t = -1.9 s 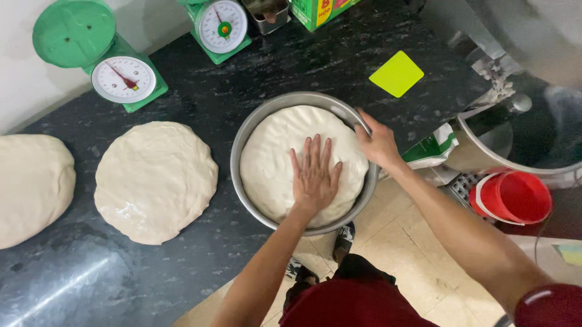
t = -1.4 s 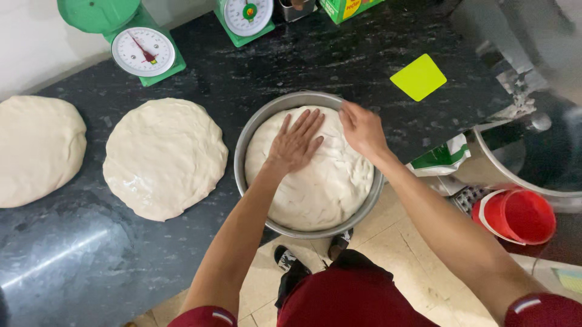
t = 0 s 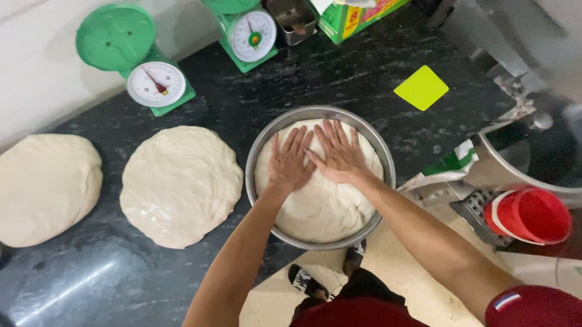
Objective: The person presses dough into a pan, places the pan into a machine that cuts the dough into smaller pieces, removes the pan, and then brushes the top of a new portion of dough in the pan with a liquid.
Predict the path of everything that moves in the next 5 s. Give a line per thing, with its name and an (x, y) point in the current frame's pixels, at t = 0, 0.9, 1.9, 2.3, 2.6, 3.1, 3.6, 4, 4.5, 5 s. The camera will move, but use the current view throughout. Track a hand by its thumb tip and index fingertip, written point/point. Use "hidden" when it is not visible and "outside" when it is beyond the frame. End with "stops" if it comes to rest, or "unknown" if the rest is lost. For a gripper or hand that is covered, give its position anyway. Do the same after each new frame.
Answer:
round metal pan: (320, 178) (320, 178) (326, 174) (323, 169) (332, 167) stops
round slab of dough: (319, 181) (314, 175) (322, 175) (323, 173) (329, 171) (327, 172) (326, 166) (332, 177) stops
left hand: (313, 158)/(308, 130) (297, 153)/(292, 129) (274, 136)/(254, 114) (322, 197)/(288, 172) (313, 148)/(305, 121) (314, 140)/(313, 116) (329, 144)/(328, 118) (343, 174)/(340, 143) (323, 171)/(309, 149) (314, 153)/(293, 137)
right hand: (309, 152)/(317, 124) (316, 172)/(312, 146) (384, 157)/(396, 140) (347, 110)/(342, 97) (321, 130)/(316, 105) (325, 135)/(326, 110) (337, 129)/(342, 107) (341, 149)/(351, 124) (323, 152)/(328, 126) (307, 53)/(307, 35)

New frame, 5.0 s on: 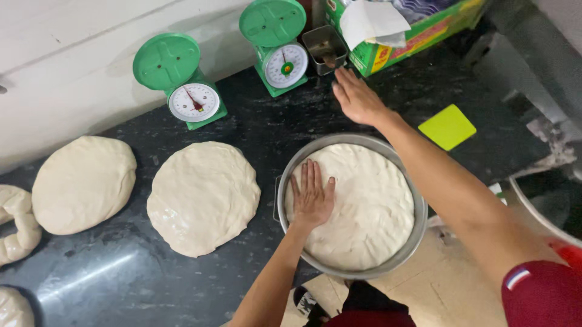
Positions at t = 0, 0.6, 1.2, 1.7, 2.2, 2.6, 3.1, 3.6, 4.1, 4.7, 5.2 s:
round metal pan: (352, 206) (352, 206) (352, 206) (352, 206) (352, 206) (352, 206) (352, 206) (352, 206) (343, 191) (480, 252) outside
round slab of dough: (350, 207) (345, 201) (345, 201) (345, 201) (345, 191) (344, 193) (338, 188) (344, 196) (339, 193) (466, 247) outside
left hand: (330, 181)/(313, 162) (289, 109)/(305, 104) (276, 96)/(299, 72) (303, 128)/(323, 109) (333, 172)/(322, 153) (328, 172)/(317, 151) (366, 185)/(348, 161) (327, 176)/(310, 154) (283, 164)/(275, 168) (415, 266)/(406, 263) outside
right hand: (336, 87)/(338, 71) (300, 37)/(307, 52) (316, 148)/(304, 118) (318, 169)/(319, 134) (332, 223)/(324, 197) (340, 187)/(336, 162) (339, 161)/(330, 140) (354, 154)/(346, 134) (423, 218)/(426, 213) (507, 306)/(503, 307) outside

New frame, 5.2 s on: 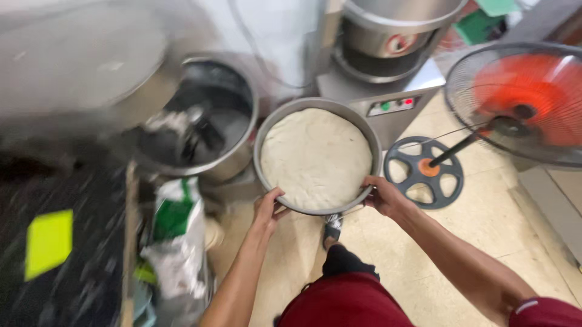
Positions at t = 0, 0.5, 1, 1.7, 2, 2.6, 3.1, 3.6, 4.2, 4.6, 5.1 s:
round metal pan: (317, 156) (370, 97) (370, 47) (360, 49) stops
round slab of dough: (316, 159) (366, 115) (363, 76) hidden hidden hidden hidden hidden hidden hidden hidden
left hand: (281, 194)/(283, 193) (324, 127)/(323, 130) (336, 81)/(336, 88) (331, 91)/(337, 96) (327, 89)/(333, 95) (389, 9)/(386, 20) (490, 248)/(496, 240) (504, 264)/(532, 237) (382, 42)/(395, 42) (346, 81)/(355, 81) (352, 72)/(357, 75)
right hand: (362, 184)/(362, 186) (395, 148)/(393, 151) (401, 82)/(392, 96) (371, 120)/(369, 113) (363, 122)/(364, 118) (358, 86)/(359, 90) (383, 68)/(374, 66) (374, 72)/(366, 67) (387, 65)/(383, 64) (394, 77)/(387, 81) (397, 73)/(385, 79)

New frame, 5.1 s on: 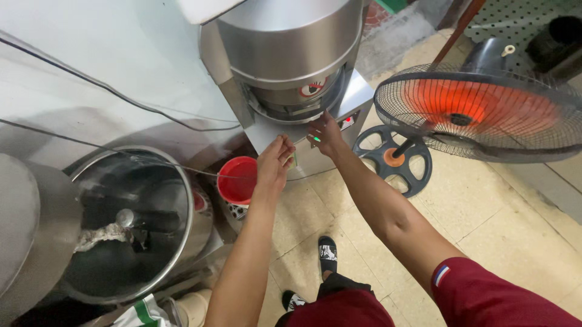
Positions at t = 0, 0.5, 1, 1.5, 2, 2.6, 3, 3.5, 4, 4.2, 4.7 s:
round metal pan: (296, 104) (296, 104) (296, 104) (296, 104) (299, 102) (299, 105) (299, 105) (299, 105) (299, 105) (299, 105) (303, 115)
round slab of dough: hidden hidden hidden (305, 105) hidden hidden hidden hidden hidden hidden (306, 122)
left hand: (278, 140)/(284, 139) (277, 141)/(285, 138) (275, 148)/(284, 144) (281, 145)/(285, 148) (277, 153)/(289, 154) (269, 159)/(280, 158) (268, 159)/(279, 157) (268, 159)/(278, 158) (268, 160)/(278, 157) (267, 160)/(278, 157) (276, 154)/(277, 157)
right hand: (326, 111)/(317, 116) (324, 105)/(314, 108) (332, 103)/(313, 110) (326, 115)/(319, 123) (328, 106)/(327, 108) (331, 111)/(322, 113) (334, 112)/(326, 109) (335, 111)/(333, 108) (335, 110)/(331, 107) (333, 108)/(332, 106) (337, 158)/(332, 155)

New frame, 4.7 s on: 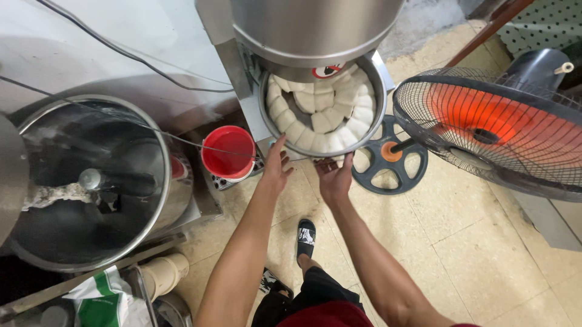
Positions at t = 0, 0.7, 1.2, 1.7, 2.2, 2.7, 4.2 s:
round metal pan: (322, 102) (332, 139) (320, 223) outside outside hidden hidden
round slab of dough: (321, 106) (329, 137) (318, 205) outside outside outside outside
left hand: (283, 139)/(282, 140) (291, 170)/(292, 169) (264, 238)/(261, 222) outside outside outside outside
right hand: (349, 153)/(342, 147) (347, 195)/(347, 199) (361, 260)/(362, 260) outside outside unknown

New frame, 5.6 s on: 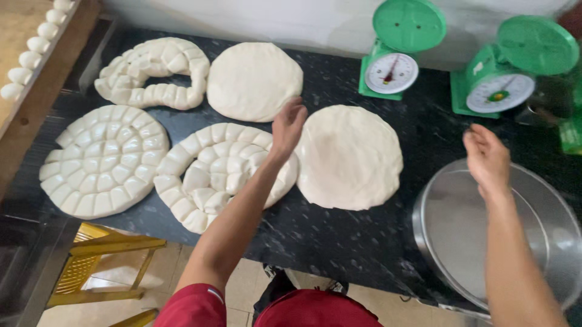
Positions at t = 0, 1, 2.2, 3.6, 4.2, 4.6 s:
round metal pan: (505, 238) (505, 238) (505, 238) (505, 238) (483, 222) (500, 223)
round slab of dough: (255, 82) (248, 72) (250, 78) (489, 234) (486, 226) (494, 225)
left hand: (304, 110)/(300, 99) (235, 44)/(239, 42) (228, 77)/(240, 69) (428, 196)/(453, 217) (496, 229)/(500, 202) (504, 233)/(506, 202)
right hand: (467, 136)/(473, 128) (257, 42)/(264, 43) (266, 77)/(264, 59) (510, 297)/(485, 259) (528, 215)/(552, 219) (530, 214)/(545, 216)

